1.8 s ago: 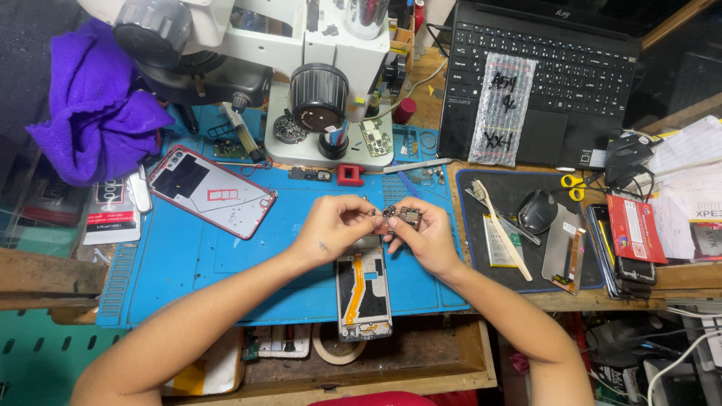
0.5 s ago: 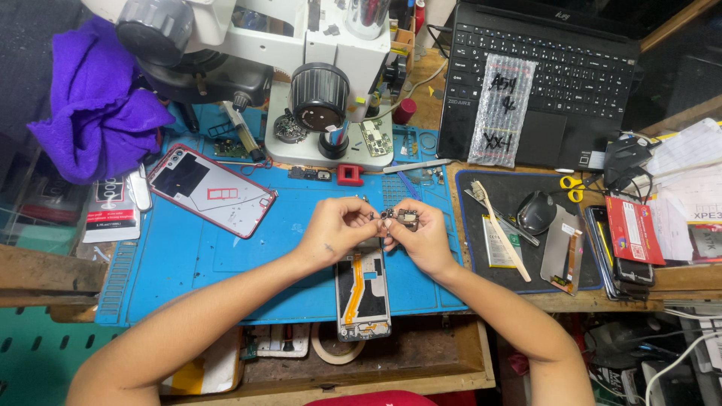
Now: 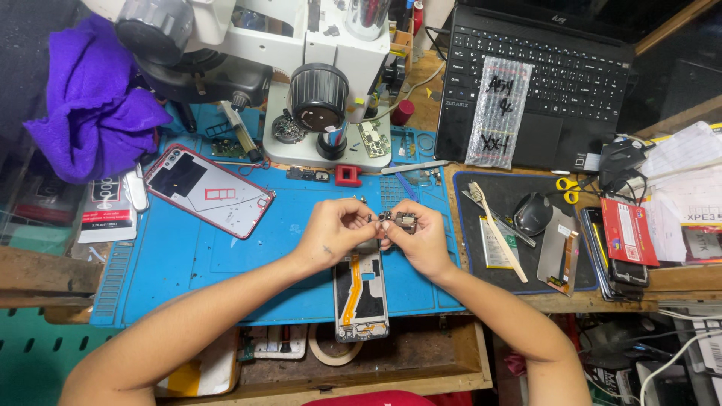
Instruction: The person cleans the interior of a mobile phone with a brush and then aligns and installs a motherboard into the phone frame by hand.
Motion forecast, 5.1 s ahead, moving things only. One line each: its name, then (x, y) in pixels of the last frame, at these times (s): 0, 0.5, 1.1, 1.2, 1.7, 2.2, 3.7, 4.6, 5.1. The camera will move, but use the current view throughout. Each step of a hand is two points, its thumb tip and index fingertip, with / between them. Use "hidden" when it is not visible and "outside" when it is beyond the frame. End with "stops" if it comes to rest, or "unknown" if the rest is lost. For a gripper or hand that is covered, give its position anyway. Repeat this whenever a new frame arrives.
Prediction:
right hand: (385, 223)/(388, 223) (390, 220)/(390, 219) (390, 220)/(389, 220) (389, 221)/(388, 220) (388, 222)/(389, 220) (387, 220)/(389, 221) (395, 230)/(402, 225) (399, 228)/(399, 227) (400, 221)/(398, 218)

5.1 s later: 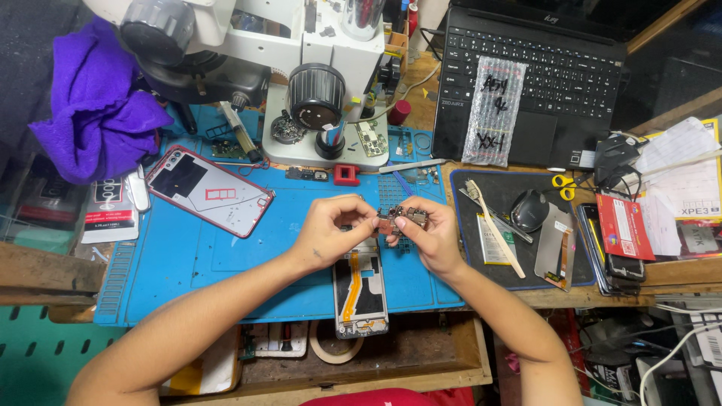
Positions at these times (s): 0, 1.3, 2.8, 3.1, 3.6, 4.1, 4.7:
phone motherboard with copper shielding: (402, 219) (417, 206) (389, 222) stops
left hand: (374, 222)/(375, 222) (333, 214)/(336, 208) (365, 226)/(373, 217) (365, 222)/(373, 209) stops
right hand: (398, 219)/(397, 216) (410, 208)/(403, 205) (380, 231)/(373, 228) stops

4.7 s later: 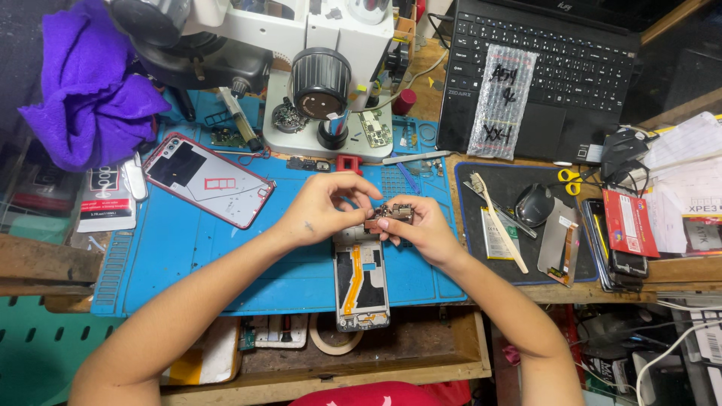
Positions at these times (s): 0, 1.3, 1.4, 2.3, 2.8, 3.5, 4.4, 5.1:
phone motherboard with copper shielding: (390, 214) (392, 212) (391, 212) (396, 211) stops
left hand: (367, 212)/(377, 198) (370, 213)/(376, 201) (370, 213)/(376, 200) (377, 216)/(381, 207) (377, 216)/(383, 198) (378, 214)/(379, 210) (377, 215)/(375, 213) (378, 215)/(374, 215)
right hand: (381, 222)/(375, 217) (381, 218)/(380, 214) (380, 218)/(380, 214) (382, 215)/(385, 212) (389, 212)/(394, 211) stops

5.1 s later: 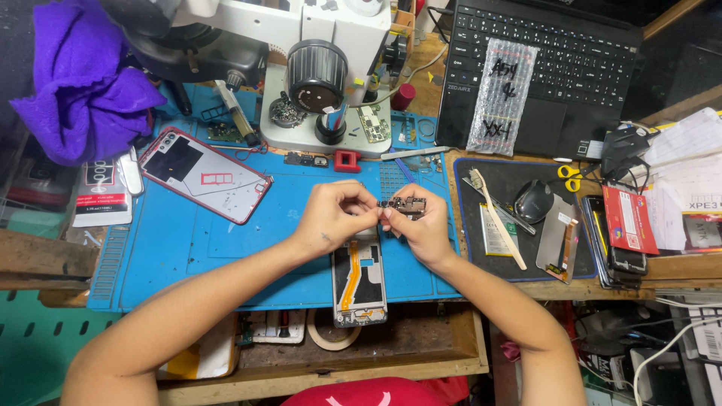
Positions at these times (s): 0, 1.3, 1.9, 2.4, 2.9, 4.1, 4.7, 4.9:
phone motherboard with copper shielding: (402, 208) (386, 209) (361, 220) (357, 223) stops
left hand: (378, 212)/(373, 212) (366, 207)/(367, 208) (334, 216)/(338, 212) (333, 221)/(334, 218) (331, 222)/(334, 218) (331, 221)/(330, 218) stops
right hand: (387, 209)/(394, 207) (391, 207)/(390, 200) (377, 218)/(374, 207) (371, 222)/(368, 212) (370, 222)/(366, 212) (368, 220)/(364, 209) (365, 221)/(365, 198) (365, 220)/(366, 197)

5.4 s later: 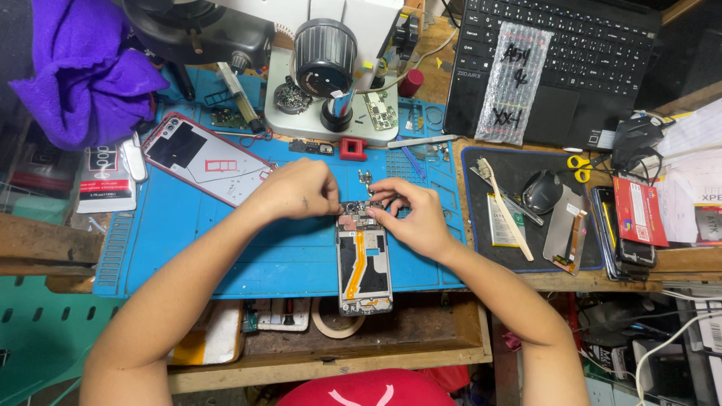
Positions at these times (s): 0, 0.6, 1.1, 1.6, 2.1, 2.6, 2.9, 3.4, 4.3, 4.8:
left hand: (334, 213)/(330, 209) (334, 213)/(329, 210) (335, 212)/(327, 208) (334, 213)/(327, 208) (336, 228)/(325, 213) stops
right hand: (370, 211)/(370, 188) (371, 215)/(371, 193) (371, 215)/(373, 192) (370, 215)/(372, 194) (372, 222)/(372, 195) (373, 223)/(373, 202) (370, 230)/(373, 219) (375, 232)/(370, 216) (376, 231)/(374, 203) (375, 231)/(373, 205)

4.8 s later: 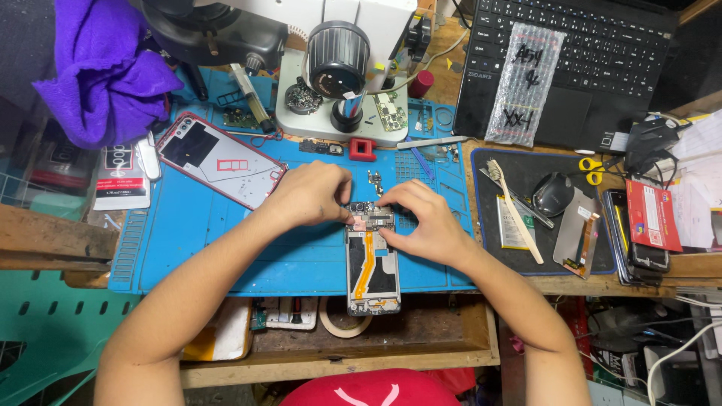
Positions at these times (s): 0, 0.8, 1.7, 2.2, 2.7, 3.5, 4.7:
left hand: (347, 224)/(336, 203) (347, 230)/(340, 204) (348, 220)/(342, 196) (350, 209)/(341, 195) (347, 227)/(344, 198) (350, 236)/(348, 206) (349, 209)/(355, 192)
right hand: (383, 232)/(381, 206) (383, 233)/(378, 208) (385, 231)/(382, 178) (384, 233)/(381, 179) (386, 233)/(382, 177) (386, 233)/(379, 179) (387, 235)/(375, 199)

